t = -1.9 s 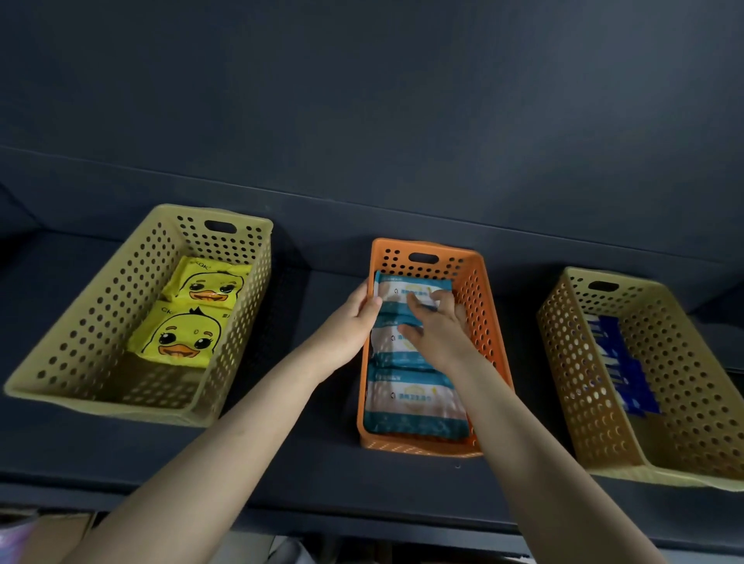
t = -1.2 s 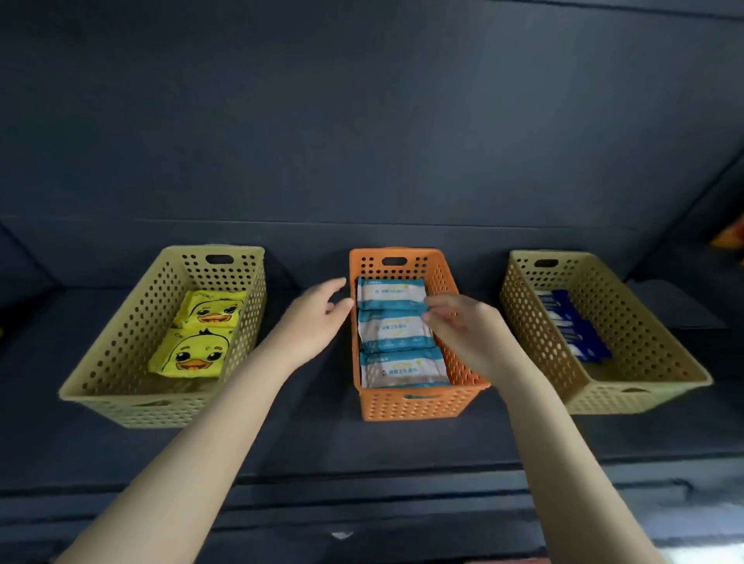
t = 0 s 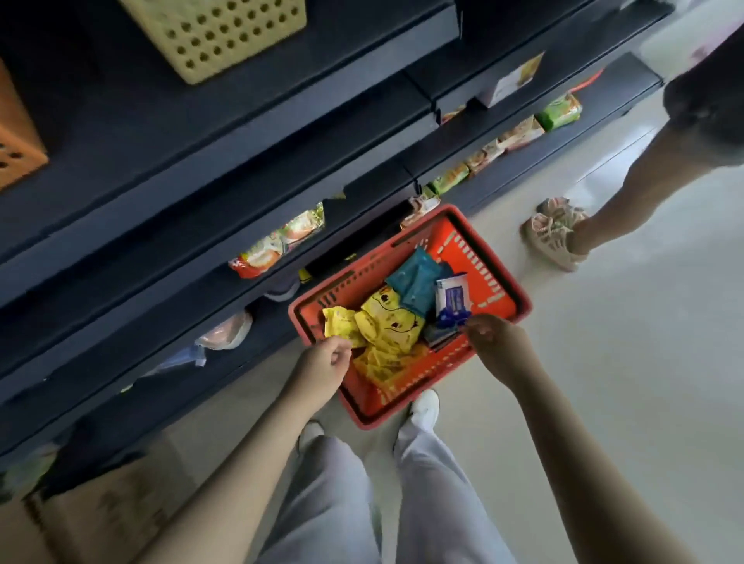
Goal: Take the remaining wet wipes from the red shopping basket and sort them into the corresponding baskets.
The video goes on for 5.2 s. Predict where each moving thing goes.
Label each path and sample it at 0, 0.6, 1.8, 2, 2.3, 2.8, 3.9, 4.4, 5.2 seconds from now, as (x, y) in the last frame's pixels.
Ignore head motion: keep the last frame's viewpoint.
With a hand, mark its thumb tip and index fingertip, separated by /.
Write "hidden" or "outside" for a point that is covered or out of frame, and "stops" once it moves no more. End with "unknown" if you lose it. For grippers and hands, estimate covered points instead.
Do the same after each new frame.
teal and white wet wipes pack: (415, 276) (417, 269) (15, 313) outside outside outside outside outside outside
blue and white alcohol wipes pack: (452, 299) (451, 300) (209, 180) outside outside outside outside stops
left hand: (348, 352)/(356, 347) (420, 288)/(413, 282) outside outside outside outside outside outside outside
right hand: (473, 334)/(462, 329) (450, 299)/(470, 288) (229, 193)/(260, 156) (13, 119)/(85, 93) outside outside outside outside outside

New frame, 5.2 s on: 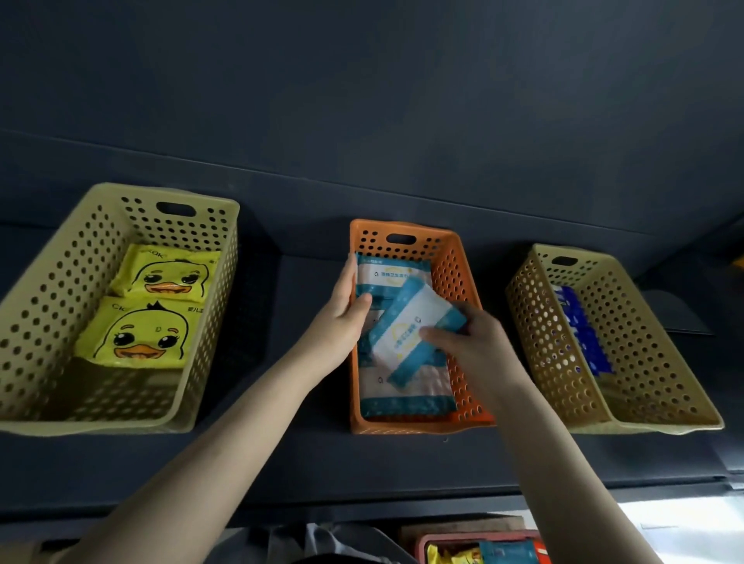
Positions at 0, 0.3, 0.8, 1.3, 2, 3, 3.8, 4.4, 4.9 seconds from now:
teal and white wet wipes pack: (413, 330) (412, 361) (403, 386) stops
teal and white wet wipes pack: (508, 552) (508, 552) (508, 552) (508, 552) (508, 552) (512, 560) outside outside outside
left hand: (371, 291)/(357, 248) (374, 289)/(360, 248) (374, 287)/(356, 247) (397, 299)/(393, 269) outside (514, 557)/(484, 547) outside outside outside/(500, 508)
right hand: (422, 331)/(430, 309) (405, 346)/(394, 325) (407, 367)/(380, 349) (504, 369)/(498, 347) outside outside outside outside outside

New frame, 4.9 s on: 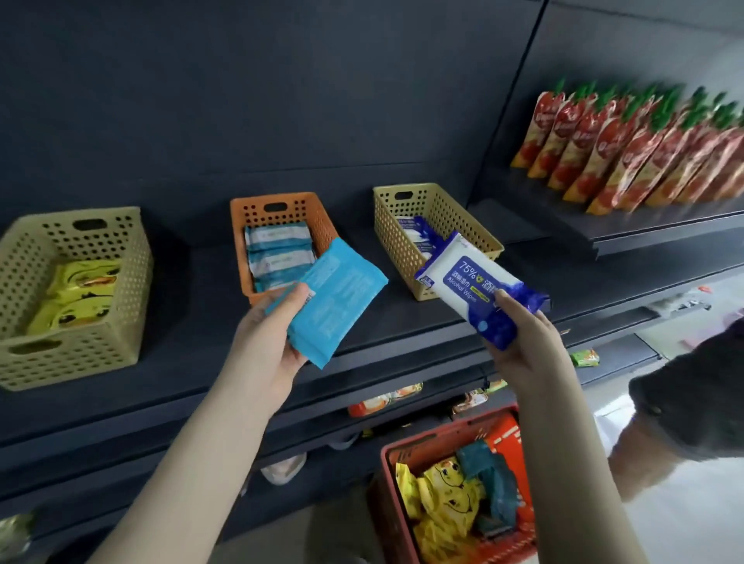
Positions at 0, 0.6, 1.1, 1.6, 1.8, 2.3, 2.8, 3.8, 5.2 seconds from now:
teal and white wet wipes pack: (331, 301) (360, 201) (360, 200) (338, 192) (318, 173) (286, 220) (282, 245) (286, 258) (285, 257)
blue and white alcohol wipes pack: (480, 290) (436, 222) (421, 241) (432, 238) stops
left hand: (307, 284)/(305, 270) (343, 193)/(341, 195) (344, 192)/(342, 196) (314, 179)/(321, 190) (299, 166)/(302, 170) (243, 205)/(234, 194) (241, 217)/(228, 205) (242, 216)/(228, 205) (285, 518)/(298, 512)
right hand: (496, 292)/(498, 290) (445, 216)/(447, 213) (426, 235)/(435, 224) (412, 205)/(420, 198) (358, 154)/(348, 174) (299, 221)/(319, 201) (284, 244)/(302, 220) (287, 251)/(266, 243) (402, 552)/(389, 535)

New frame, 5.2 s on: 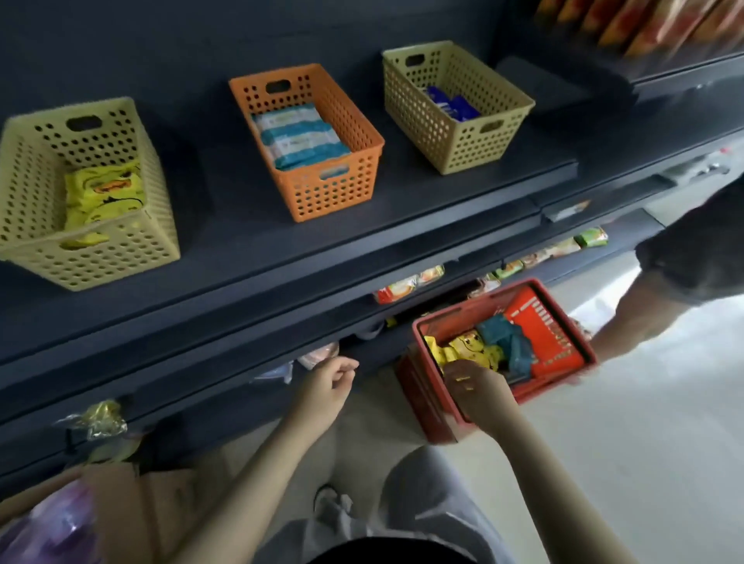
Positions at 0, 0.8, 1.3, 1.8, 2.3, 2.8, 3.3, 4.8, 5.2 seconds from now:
teal and white wet wipes pack: (494, 329) (494, 329) (498, 336) (503, 328) (521, 282) (374, 246) (243, 196) (229, 110) (242, 93)
teal and white wet wipes pack: (518, 352) (518, 352) (515, 352) (529, 340) (607, 269) (454, 214) (344, 171) (280, 121) (286, 113)
left hand: (350, 371)/(359, 367) (500, 330)/(494, 323) (497, 333)/(485, 323) (503, 322)/(497, 323) (504, 262)/(508, 264) (381, 202)/(377, 218) (223, 165)/(246, 166) (202, 87)/(205, 93) (207, 83)/(212, 94)
right hand: (453, 386)/(440, 376) (539, 345)/(541, 346) (521, 353)/(531, 356) (537, 336)/(536, 333) (600, 244)/(581, 244) (467, 186)/(433, 198) (348, 150)/(338, 145) (285, 112)/(269, 105) (266, 71)/(261, 87)

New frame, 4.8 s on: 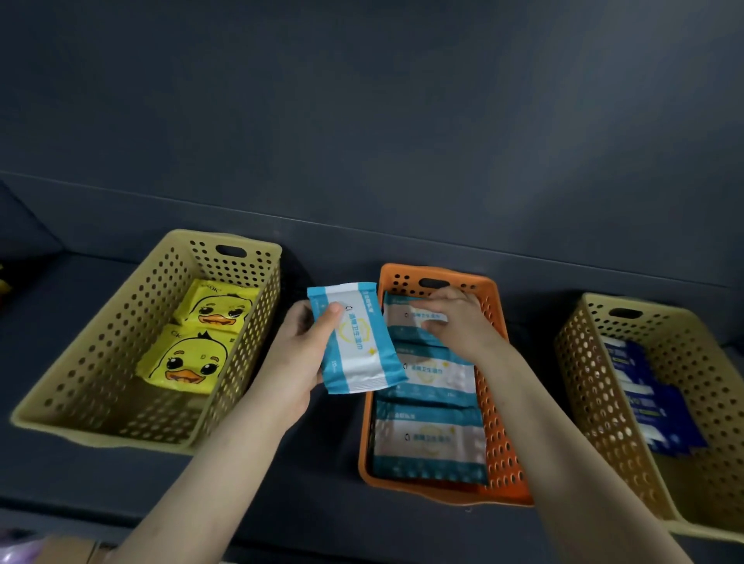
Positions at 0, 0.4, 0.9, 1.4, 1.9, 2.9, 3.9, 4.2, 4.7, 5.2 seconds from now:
teal and white wet wipes pack: (355, 337) (378, 333) (438, 340) (428, 373) (419, 374) (424, 379) stops
left hand: (339, 301)/(340, 302) (345, 305)/(346, 312) (409, 352)/(406, 356) (385, 336)/(372, 299) (383, 335)/(385, 308) outside outside outside outside outside
right hand: (426, 317)/(413, 298) (421, 319)/(408, 320) (445, 338)/(451, 314) (428, 374)/(454, 334) (424, 373)/(437, 338) outside outside outside outside outside

